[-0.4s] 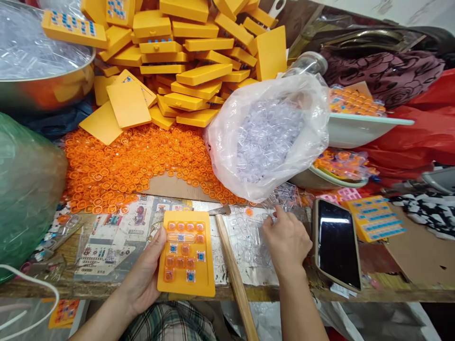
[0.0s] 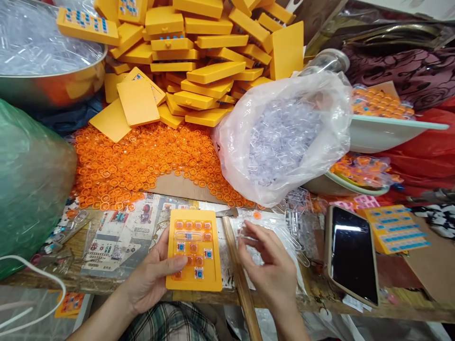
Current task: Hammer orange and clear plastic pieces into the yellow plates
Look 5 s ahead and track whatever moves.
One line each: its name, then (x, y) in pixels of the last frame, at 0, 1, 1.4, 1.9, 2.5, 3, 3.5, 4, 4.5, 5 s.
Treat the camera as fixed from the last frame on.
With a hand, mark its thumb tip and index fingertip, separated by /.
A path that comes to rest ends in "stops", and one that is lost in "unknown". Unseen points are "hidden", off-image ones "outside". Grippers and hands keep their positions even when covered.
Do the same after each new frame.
yellow plate with orange and blue pieces: (193, 250) (187, 237) (186, 241) (186, 240) (188, 238) (192, 241) (191, 243) (196, 240) (198, 245) (199, 240)
clear plastic strip: (248, 239) (196, 268) (192, 268) (196, 268) (189, 260) hidden hidden hidden hidden hidden
clear plastic strip: hidden hidden hidden hidden hidden hidden (250, 233) (195, 239) (201, 243) (201, 243)
left hand: (187, 257)/(183, 221) (198, 265)/(169, 215) (197, 266)/(165, 220) (198, 275)/(173, 226) (199, 262)/(176, 226) (202, 263)/(185, 230) (201, 267)/(186, 230) (208, 265)/(191, 230) (186, 254)/(191, 227) (179, 243)/(180, 221)
right hand: (243, 237)/(244, 219) (204, 268)/(210, 257) (197, 268)/(215, 257) (209, 267)/(208, 269) (203, 256)/(216, 253) (254, 232)/(250, 222) (251, 230)/(247, 226) (193, 256)/(181, 251) (194, 249)/(210, 218) (196, 253)/(196, 244)

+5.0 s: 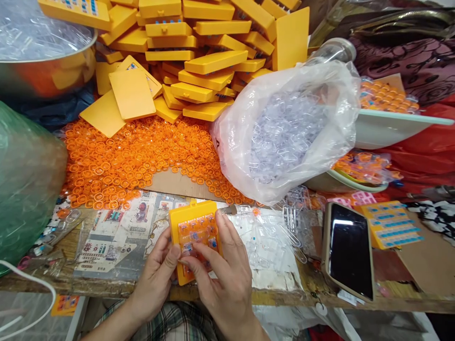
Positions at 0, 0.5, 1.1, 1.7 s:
left hand: (176, 243)/(177, 219) (175, 246)/(175, 226) (183, 262)/(179, 234) (172, 234)/(173, 215)
right hand: (193, 253)/(194, 244) (192, 253)/(194, 255) (187, 256)/(216, 206) (249, 197)/(271, 167)

